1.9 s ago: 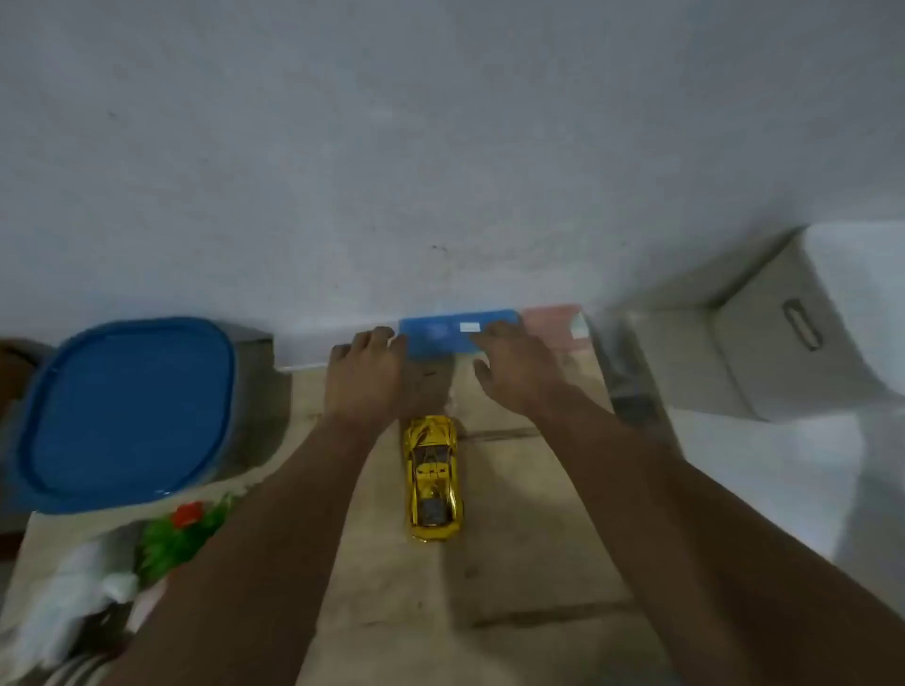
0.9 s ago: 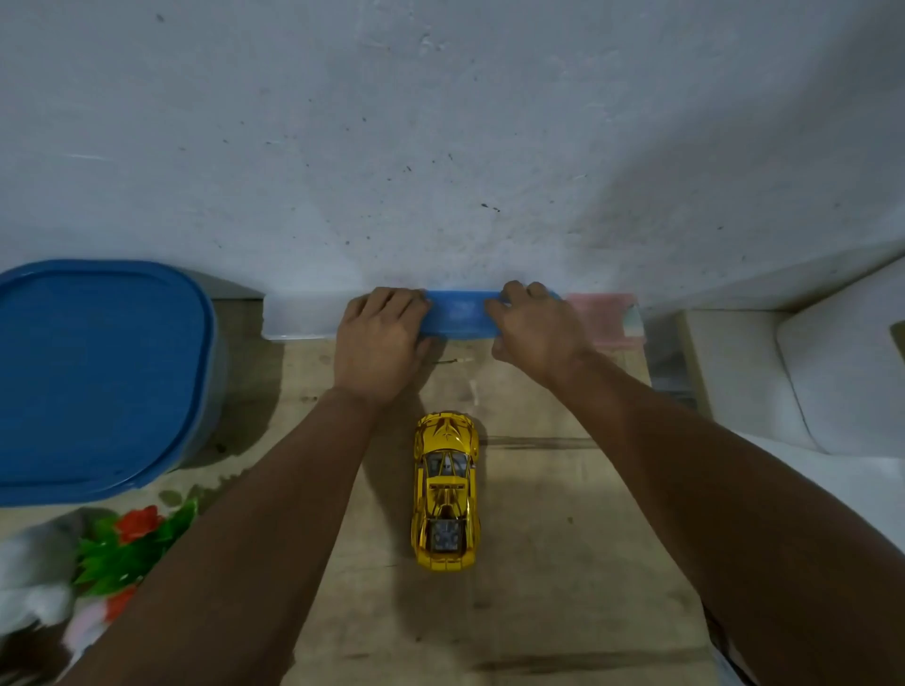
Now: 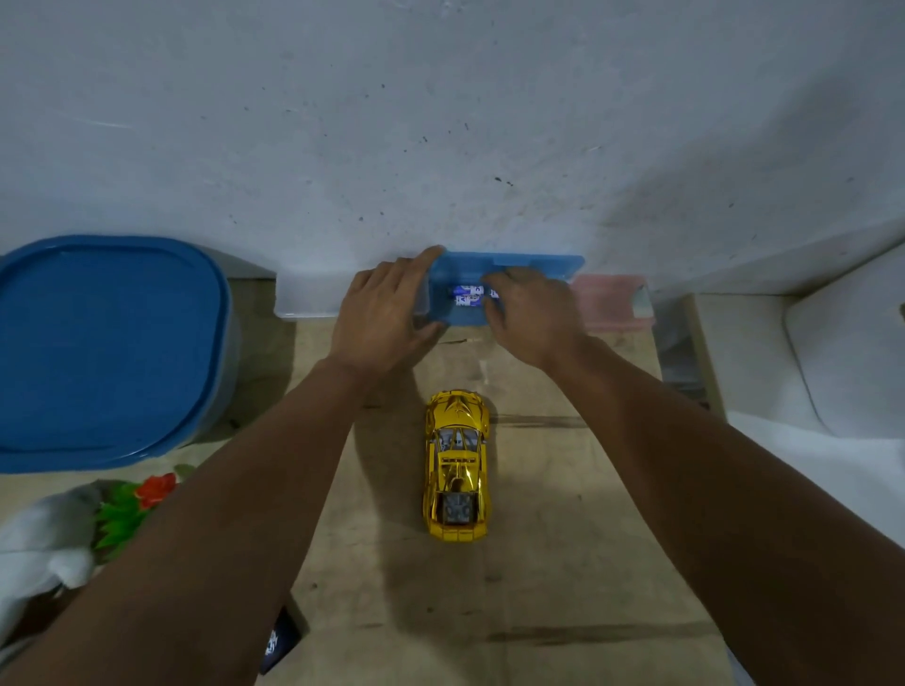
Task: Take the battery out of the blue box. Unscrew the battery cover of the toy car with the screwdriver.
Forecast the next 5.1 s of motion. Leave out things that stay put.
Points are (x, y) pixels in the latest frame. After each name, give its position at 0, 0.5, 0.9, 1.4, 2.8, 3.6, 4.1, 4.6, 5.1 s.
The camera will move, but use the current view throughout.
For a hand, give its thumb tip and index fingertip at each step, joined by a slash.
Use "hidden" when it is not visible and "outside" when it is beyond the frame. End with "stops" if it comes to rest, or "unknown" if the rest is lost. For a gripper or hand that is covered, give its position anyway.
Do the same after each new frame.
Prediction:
blue and white new batteries: (472, 296) (458, 310) (454, 309) (457, 320) (472, 352) stops
left hand: (443, 324)/(427, 249) (442, 323)/(424, 249) (441, 324)/(423, 249) (444, 325)/(428, 250) (425, 328)/(430, 295) (411, 321)/(404, 281) (332, 318)/(291, 275) (325, 325)/(284, 282) (330, 326)/(283, 284)
right hand: (487, 295)/(489, 281) (455, 309)/(470, 303) (459, 304)/(468, 304) (465, 296)/(471, 313) (532, 340)/(525, 313) (520, 334)/(518, 315) (373, 325)/(362, 299) (375, 326)/(366, 303) (372, 320)/(361, 293)

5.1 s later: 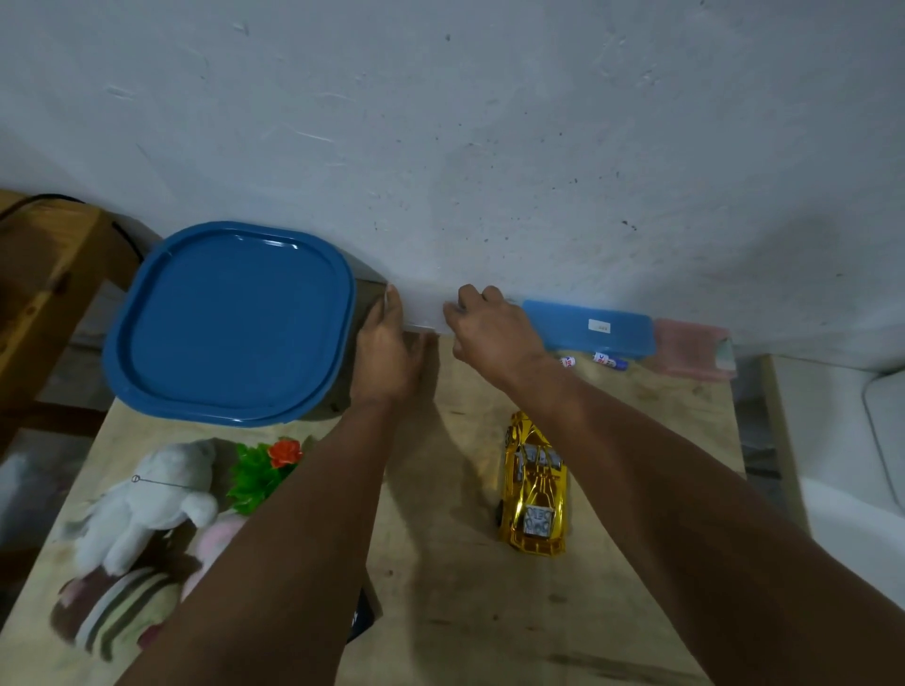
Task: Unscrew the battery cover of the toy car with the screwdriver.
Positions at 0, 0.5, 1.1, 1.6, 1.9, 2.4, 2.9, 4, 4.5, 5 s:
gold toy car: (536, 485) (536, 485) (536, 485) (536, 485) (536, 485) (536, 485) (538, 478) (433, 551) (425, 614) outside
black-handled screwdriver: hidden (457, 311) (454, 321) (454, 321) (455, 317) (555, 343) (577, 435) (518, 370) (603, 469) (603, 469)
left hand: (425, 331)/(389, 286) (424, 333)/(368, 265) (403, 323)/(378, 278) (433, 338)/(395, 291) (432, 344)/(388, 285) (512, 386)/(483, 352) (574, 491)/(524, 412) (428, 486)/(490, 479) (419, 482)/(507, 511) (499, 540)/(566, 515)
right hand: (465, 331)/(458, 305) (474, 305)/(479, 289) (467, 322)/(462, 317) (466, 327)/(466, 316) (459, 321)/(463, 313) (565, 364)/(577, 362) (601, 462)/(609, 458) (535, 478)/(534, 449) (456, 571)/(466, 478) (519, 647)/(545, 542)

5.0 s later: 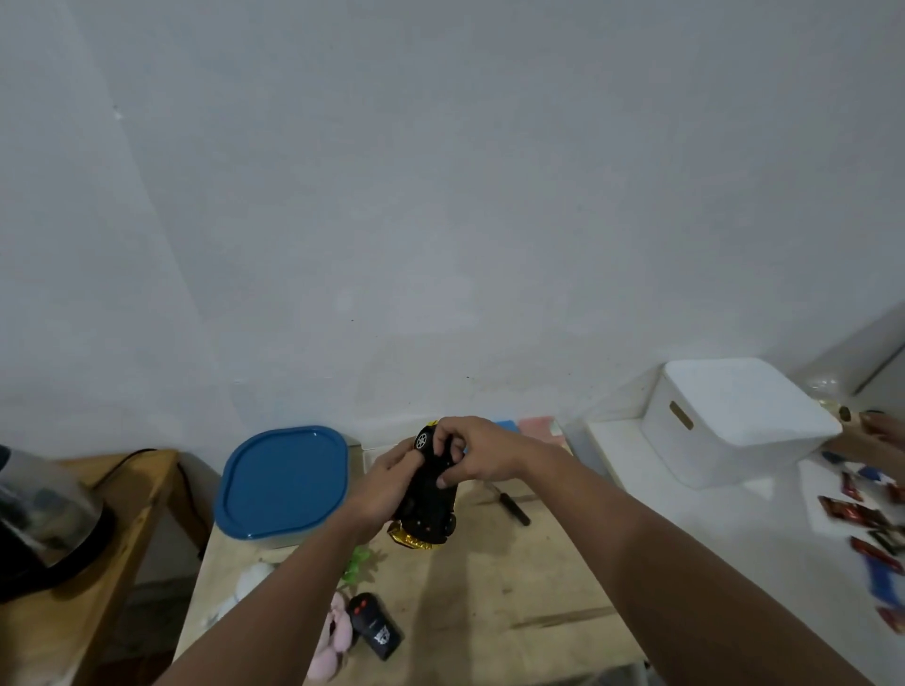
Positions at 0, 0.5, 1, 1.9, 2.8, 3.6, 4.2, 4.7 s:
gold toy car: (427, 488) (464, 484) (486, 472) (463, 496) (437, 465) (429, 443) stops
black-handled screwdriver: (509, 504) (509, 504) (509, 504) (509, 504) (481, 435) (469, 422) (473, 428) (466, 430)
black battery cover: hidden hidden hidden (462, 493) (437, 463) (429, 440) (435, 445) (432, 449)
left hand: (425, 450)/(443, 449) (455, 452)/(469, 442) (476, 447)/(482, 443) (443, 471)/(456, 475) (420, 455)/(438, 452) (414, 430)/(434, 433) (418, 436)/(435, 429) (417, 440)/(432, 427)
right hand: (441, 485)/(439, 456) (477, 481)/(472, 455) (496, 464)/(489, 444) (507, 459)/(506, 459) (488, 442)/(477, 437) (475, 425)/(458, 422) (478, 427)/(463, 427) (467, 434)/(479, 452)

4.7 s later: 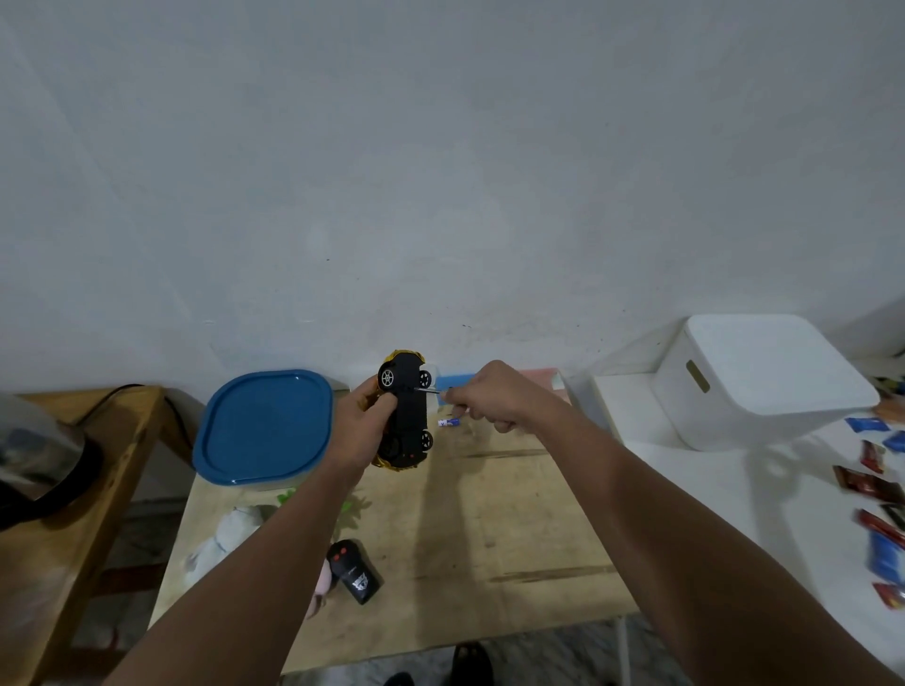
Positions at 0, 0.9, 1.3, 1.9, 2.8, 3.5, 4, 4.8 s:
gold toy car: (404, 410) (408, 409) (411, 408) (415, 410) (428, 414) (428, 413) (424, 425) (424, 440)
black-handled screwdriver: (448, 393) (452, 382) (447, 376) (449, 377) (459, 382) (469, 348) (500, 444) (477, 411)
black battery cover: (410, 412) (414, 408) (416, 406) (433, 407) (445, 405) (446, 404) (442, 419) (442, 432)
blue and white old batteries: hidden hidden hidden (407, 408) (418, 402) (419, 401) (417, 418) (417, 429)
left hand: (394, 401)/(411, 387) (394, 397)/(415, 387) (399, 394)/(419, 386) (402, 393)/(428, 387) (435, 404)/(435, 389) (435, 402)/(435, 389) (429, 421)/(429, 406) (431, 435)/(431, 418)
right hand: (450, 397)/(462, 417) (455, 394)/(468, 391) (450, 380)/(474, 380) (454, 387)/(464, 382) (466, 391)/(458, 398) (472, 357)/(467, 366) (508, 462)/(505, 462) (446, 414)/(456, 416)

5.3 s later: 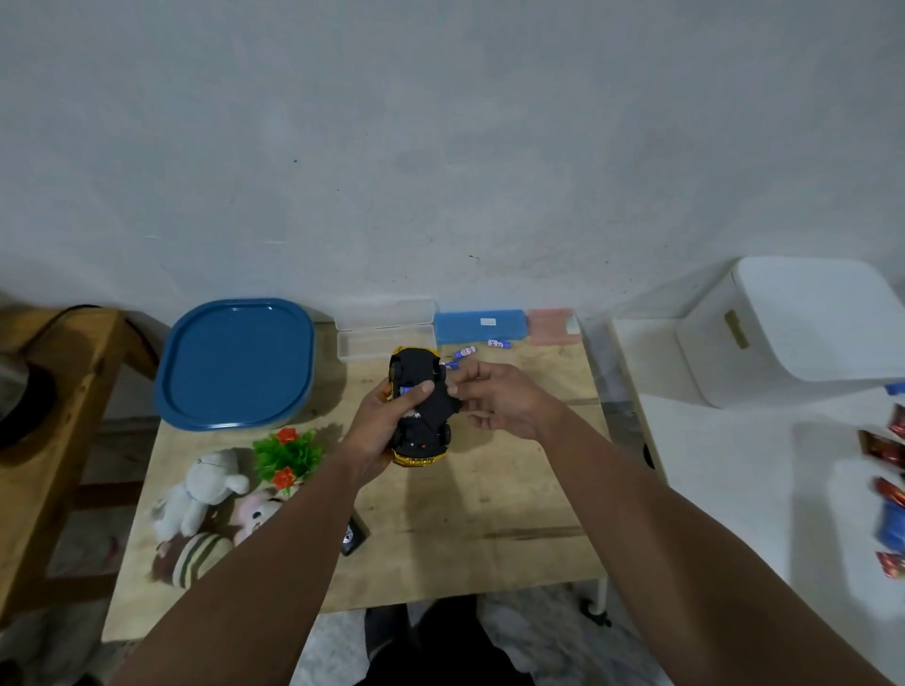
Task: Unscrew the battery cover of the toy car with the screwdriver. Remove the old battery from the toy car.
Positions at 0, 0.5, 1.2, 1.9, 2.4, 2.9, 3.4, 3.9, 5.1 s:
gold toy car: (419, 406) (394, 415) (384, 412) (384, 411) (396, 384) (412, 386) (409, 375) (400, 387) (395, 384)
black battery cover: (440, 403) (457, 398) (456, 426) stops
blue and white old batteries: (409, 395) (399, 408) (387, 409) (384, 407) (399, 380) (417, 384) (416, 370) (406, 382) (404, 368)
left hand: (431, 388)/(430, 376) (399, 387)/(403, 390) (388, 389)/(388, 390) (378, 376)/(393, 389) (371, 355)/(407, 365) (396, 356)/(418, 348) (400, 343)/(420, 335) (392, 350)/(420, 367) (397, 343)/(426, 364)
right hand: (446, 393)/(454, 381) (475, 398)/(468, 381) (470, 431)/(469, 421) (473, 421)/(473, 413) (414, 373)/(413, 374) (427, 372)/(434, 378) (426, 357)/(428, 362) (428, 360)/(408, 362) (412, 373)/(403, 351)

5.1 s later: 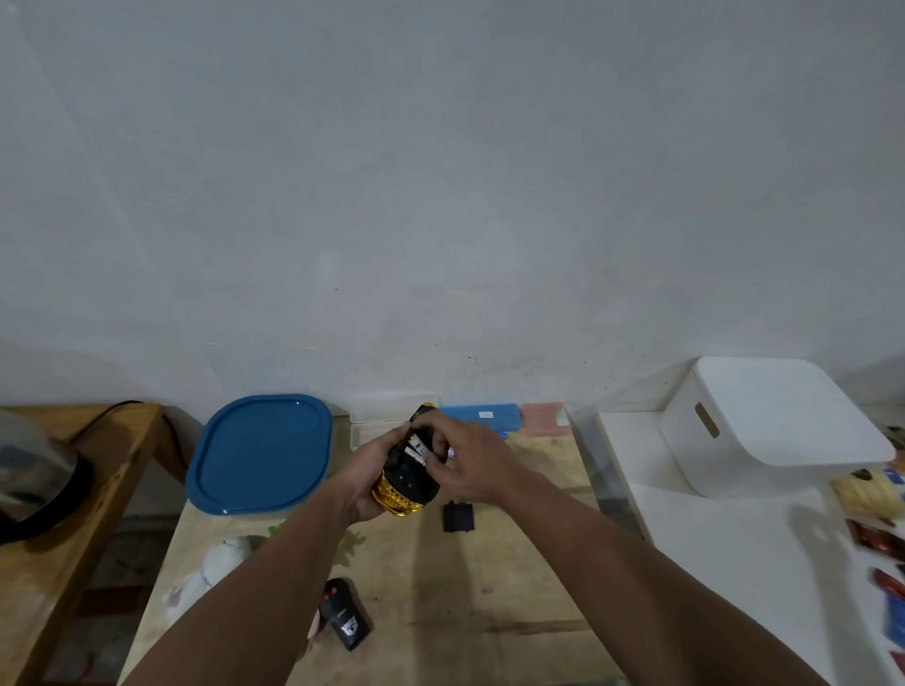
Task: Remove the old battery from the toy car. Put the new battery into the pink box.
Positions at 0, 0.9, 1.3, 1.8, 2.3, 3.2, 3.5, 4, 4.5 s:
gold toy car: (410, 464) (422, 439) (436, 439) (444, 439) (445, 438) (427, 516) (425, 515) (415, 518) (418, 497)
blue and white old batteries: (419, 448) (428, 443) (441, 446) (457, 449) (461, 448) (502, 500) (512, 505) (516, 511) (552, 440)
left hand: (413, 428)/(436, 446) (419, 408)/(433, 412) (439, 419)/(434, 397) (450, 419)/(442, 392) (452, 419)/(444, 391) (412, 490)/(416, 491) (409, 494)/(409, 491) (414, 501)/(398, 499) (486, 460)/(484, 440)
right hand: (425, 452)/(418, 434) (470, 434)/(466, 443) (451, 437)/(452, 457) (460, 438)/(460, 447) (457, 429)/(457, 446) (483, 465)/(485, 471) (497, 469)/(494, 475) (502, 482)/(495, 480) (545, 440)/(536, 442)

